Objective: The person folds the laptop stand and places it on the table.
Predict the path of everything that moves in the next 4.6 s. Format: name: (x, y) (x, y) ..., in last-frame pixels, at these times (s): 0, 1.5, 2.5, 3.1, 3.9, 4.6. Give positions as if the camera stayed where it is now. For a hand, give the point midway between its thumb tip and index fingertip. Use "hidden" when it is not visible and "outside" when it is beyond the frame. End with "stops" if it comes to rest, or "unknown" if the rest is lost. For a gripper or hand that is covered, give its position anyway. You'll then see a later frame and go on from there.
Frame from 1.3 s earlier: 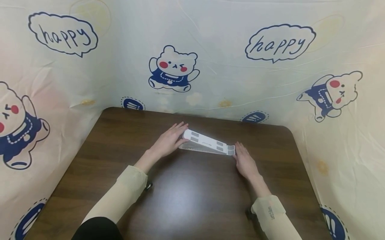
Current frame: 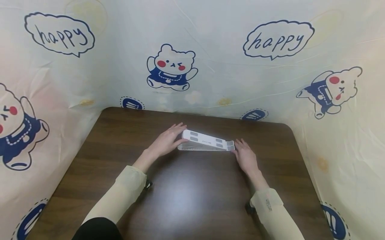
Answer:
white folding laptop stand: (206, 141) (206, 143) (207, 145) (206, 145) (207, 147) (208, 150)
left hand: (181, 134) (184, 138) (183, 142) (174, 154) (176, 157) (179, 165)
right hand: (228, 146) (228, 144) (224, 151) (224, 150) (221, 149) (217, 151)

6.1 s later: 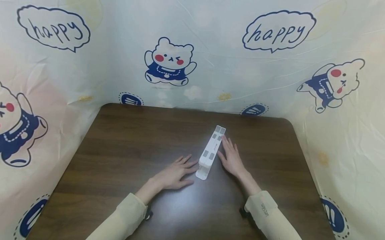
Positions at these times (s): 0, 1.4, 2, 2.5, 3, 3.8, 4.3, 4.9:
left hand: (192, 175) (197, 174) (203, 156) (206, 158) (207, 157) (205, 151) (205, 148) (206, 142)
right hand: (214, 144) (216, 145) (217, 154) (217, 159) (217, 156) (215, 151) (215, 148) (216, 143)

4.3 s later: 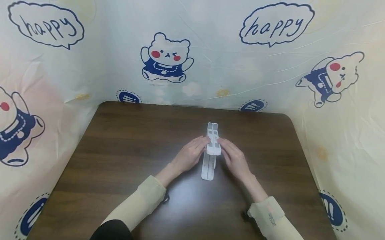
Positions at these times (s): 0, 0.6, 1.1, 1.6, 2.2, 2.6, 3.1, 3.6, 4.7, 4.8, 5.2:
left hand: (203, 145) (204, 139) (204, 136) (204, 135) (205, 134) (205, 133) (206, 132) (205, 128) (202, 133) stops
right hand: (214, 145) (215, 140) (215, 137) (215, 136) (215, 136) (215, 135) (215, 134) (214, 130) (212, 135) stops

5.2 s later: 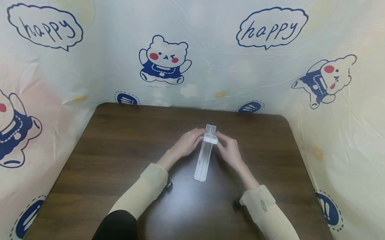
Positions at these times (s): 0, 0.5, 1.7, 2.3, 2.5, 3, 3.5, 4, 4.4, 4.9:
left hand: (200, 134) (201, 132) (201, 132) (201, 134) (201, 134) (202, 133) (205, 129) (204, 132) (204, 135) (203, 143)
right hand: (210, 137) (210, 135) (209, 134) (209, 135) (210, 135) (210, 135) (212, 133) (212, 135) (215, 136) (213, 144)

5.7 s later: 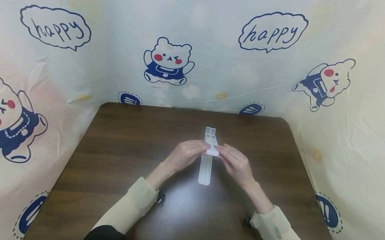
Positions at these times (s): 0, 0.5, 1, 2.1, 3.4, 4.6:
left hand: (202, 151) (206, 142) (201, 139) (203, 140) (201, 154) (198, 168)
right hand: (212, 153) (213, 142) (211, 140) (211, 141) (211, 157) (209, 169)

